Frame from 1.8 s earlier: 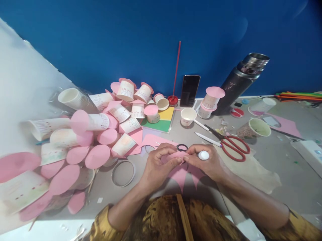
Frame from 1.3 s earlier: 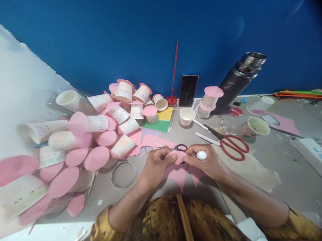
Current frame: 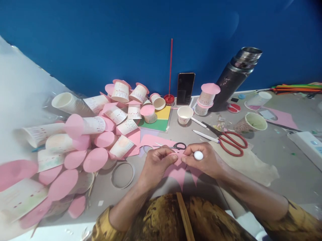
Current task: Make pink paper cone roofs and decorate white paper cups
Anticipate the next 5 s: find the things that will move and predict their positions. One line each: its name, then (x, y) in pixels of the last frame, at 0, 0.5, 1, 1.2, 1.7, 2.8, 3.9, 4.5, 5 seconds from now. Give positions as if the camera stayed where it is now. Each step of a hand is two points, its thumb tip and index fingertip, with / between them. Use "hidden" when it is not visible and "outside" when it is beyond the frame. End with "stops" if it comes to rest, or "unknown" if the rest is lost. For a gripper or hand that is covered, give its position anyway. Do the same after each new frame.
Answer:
pink paper cone: (178, 158) (178, 158) (177, 157) (177, 157) (175, 156) (176, 144) (173, 148) (167, 148) (167, 145)
white glue stick: (198, 156) (197, 156) (199, 152) (199, 151) (200, 148) (200, 140) (195, 143) (192, 133) (192, 133)
left hand: (179, 155)/(175, 163) (178, 154)/(174, 164) (176, 151)/(171, 163) (183, 160)/(177, 164) (184, 161)/(182, 159) (177, 150)/(179, 145) (172, 146)/(176, 145) (165, 141)/(165, 138) (164, 140)/(161, 137)
right hand: (183, 158)/(185, 163) (182, 159)/(185, 164) (182, 156)/(184, 160) (183, 156)/(186, 160) (183, 153)/(183, 155) (185, 142)/(190, 148) (179, 148)/(182, 150) (185, 136)/(186, 133) (190, 137)/(192, 123)

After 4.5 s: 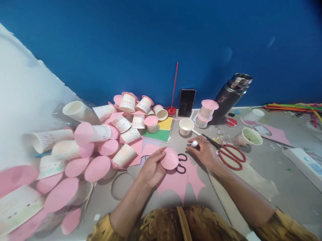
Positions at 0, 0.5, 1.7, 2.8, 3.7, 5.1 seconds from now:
pink paper cone: (170, 159) (170, 155) (176, 161) (161, 159) (170, 164) (177, 159)
white glue stick: (194, 145) (194, 145) (194, 145) (194, 146) (181, 163) (180, 161)
left hand: (168, 151)/(168, 148) (167, 150)/(165, 147) (176, 156)/(178, 149) (149, 144)/(168, 147) (165, 148)/(174, 149) (178, 157)/(179, 151)
right hand: (186, 147)/(188, 144) (192, 148)/(194, 135) (182, 166)/(173, 161) (194, 150)/(193, 140) (178, 164)/(177, 160) (178, 161)/(179, 158)

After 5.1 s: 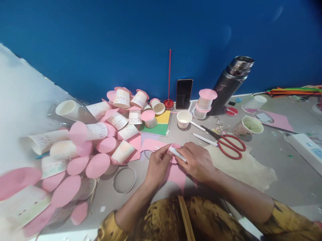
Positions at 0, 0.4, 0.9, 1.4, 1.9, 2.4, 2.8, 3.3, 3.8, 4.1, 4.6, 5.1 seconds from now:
left hand: (175, 151)/(176, 145) (170, 151)/(176, 146) (168, 146)/(171, 141) unknown

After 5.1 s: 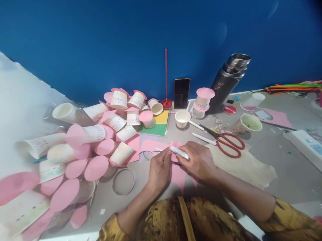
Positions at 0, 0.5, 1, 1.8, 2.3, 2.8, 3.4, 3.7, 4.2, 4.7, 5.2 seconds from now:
white glue stick: (180, 153) (177, 156) (178, 154) (188, 142) (189, 141) (189, 141) (205, 119) (205, 120) (200, 129) (197, 129) (208, 136)
decorated white paper cup: (182, 120) (182, 120) (182, 120) (182, 120) (182, 120) (182, 120) (187, 118) (181, 118) (180, 132) (175, 134) (179, 140)
left hand: (171, 151)/(175, 156) (169, 150)/(174, 157) (171, 150)/(172, 146) (166, 148)/(170, 150) (163, 147)/(168, 145) (168, 147)/(170, 144) (192, 116)/(189, 122) (178, 115)/(177, 120) (171, 132)/(170, 137) (167, 130)/(170, 131) (168, 135)/(171, 145)
right hand: (177, 152)/(179, 151) (174, 155)/(178, 154) (176, 154)/(176, 150) (185, 143)/(185, 141) (180, 147)/(183, 145) (183, 143)/(186, 145) (207, 117)/(200, 125) (208, 116)/(201, 127) (191, 134)/(191, 130) (200, 131)/(195, 129) (204, 136)/(201, 137)

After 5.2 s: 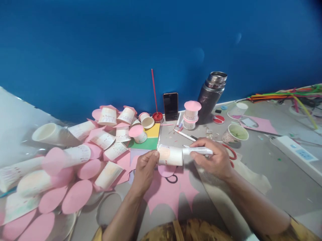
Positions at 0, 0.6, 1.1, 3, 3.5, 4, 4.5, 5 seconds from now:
white glue stick: (197, 151) (198, 148) (194, 153) (193, 141) (182, 143) (169, 158) stops
decorated white paper cup: (170, 156) (170, 158) (166, 152) (163, 151) (163, 149) (163, 146) (166, 144) (167, 146)
left hand: (158, 152)/(162, 162) (158, 152)/(159, 161) (155, 149)/(158, 150) (156, 150)/(157, 151) unknown
right hand: (193, 151)/(190, 152) (192, 150)/(193, 150) (189, 154)/(190, 155) (200, 140)/(193, 142) (189, 148)/(181, 144) (173, 162)/(173, 158) (171, 165)/(177, 158) (174, 162)/(175, 164)

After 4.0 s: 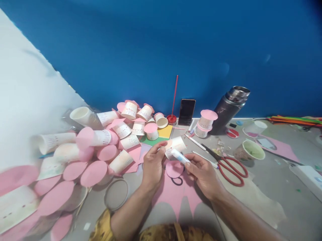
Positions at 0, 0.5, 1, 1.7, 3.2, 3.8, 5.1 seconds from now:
white glue stick: (180, 157) (180, 157) (180, 158) (182, 159) (185, 160) (214, 153) (208, 160)
decorated white paper cup: (176, 146) (179, 144) (180, 146) (182, 147) (185, 148) (182, 155) (178, 154)
left hand: (166, 146)/(165, 142) (178, 154)/(179, 152) (179, 156)/(178, 157) (179, 157)/(179, 153) (176, 157)/(175, 153) (172, 151)/(167, 139) (169, 151)/(166, 142)
right hand: (185, 162)/(184, 159) (183, 164)/(188, 160) (186, 163)/(185, 165) (187, 166)/(189, 164) (189, 170)/(190, 160) (220, 151)/(216, 148) (212, 165)/(203, 158)

